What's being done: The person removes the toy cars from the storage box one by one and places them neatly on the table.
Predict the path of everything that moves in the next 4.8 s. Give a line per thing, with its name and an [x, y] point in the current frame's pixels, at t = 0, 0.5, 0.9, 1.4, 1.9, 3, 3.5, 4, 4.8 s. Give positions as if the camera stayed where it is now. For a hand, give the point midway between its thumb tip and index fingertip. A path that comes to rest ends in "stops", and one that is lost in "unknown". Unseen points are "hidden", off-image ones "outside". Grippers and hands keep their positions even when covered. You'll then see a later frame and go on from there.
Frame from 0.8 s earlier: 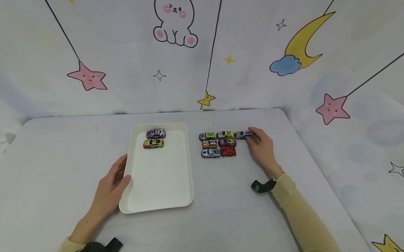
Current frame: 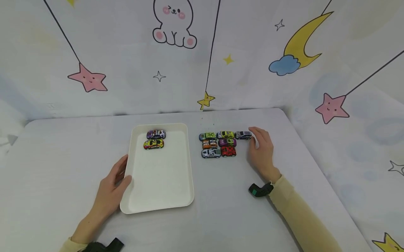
yellow toy car with red trim: [153, 144] [153, 144] [153, 144] [153, 144] [153, 145] [153, 146] [153, 148] [155, 152] [167, 150]
right hand: [253, 133] [223, 137] [182, 141] [162, 143] [156, 145] [158, 147] [158, 150] [159, 154] [172, 152]

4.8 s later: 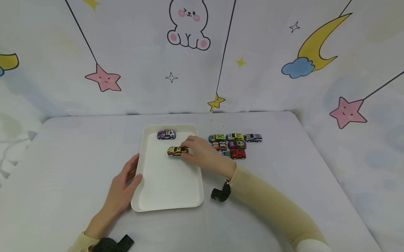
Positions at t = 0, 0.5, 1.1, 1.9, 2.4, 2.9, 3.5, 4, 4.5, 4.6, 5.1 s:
yellow toy car with red trim: [177, 150] [187, 148] [207, 147] [245, 143] [254, 144] stops
right hand: [182, 152] [193, 148] [213, 148] [251, 143] [261, 145] [261, 146] [263, 145] stops

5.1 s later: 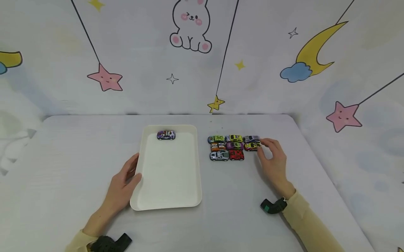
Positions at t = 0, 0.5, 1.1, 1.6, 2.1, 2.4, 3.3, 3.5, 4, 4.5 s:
purple and white toy car: [166, 135] [166, 135] [166, 135] [166, 135] [166, 135] [165, 135] [168, 142] [168, 144] [169, 151] [172, 159]
right hand: [261, 144] [243, 144] [202, 136] [177, 132] [167, 134] [167, 135] [172, 142] [172, 144] [172, 151] [176, 161]

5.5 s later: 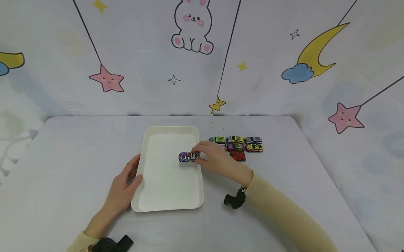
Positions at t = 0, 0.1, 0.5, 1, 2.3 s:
purple and white toy car: [188, 157] [191, 159] [199, 161] [217, 160] [256, 155]
right hand: [194, 159] [196, 161] [205, 163] [222, 162] [262, 156]

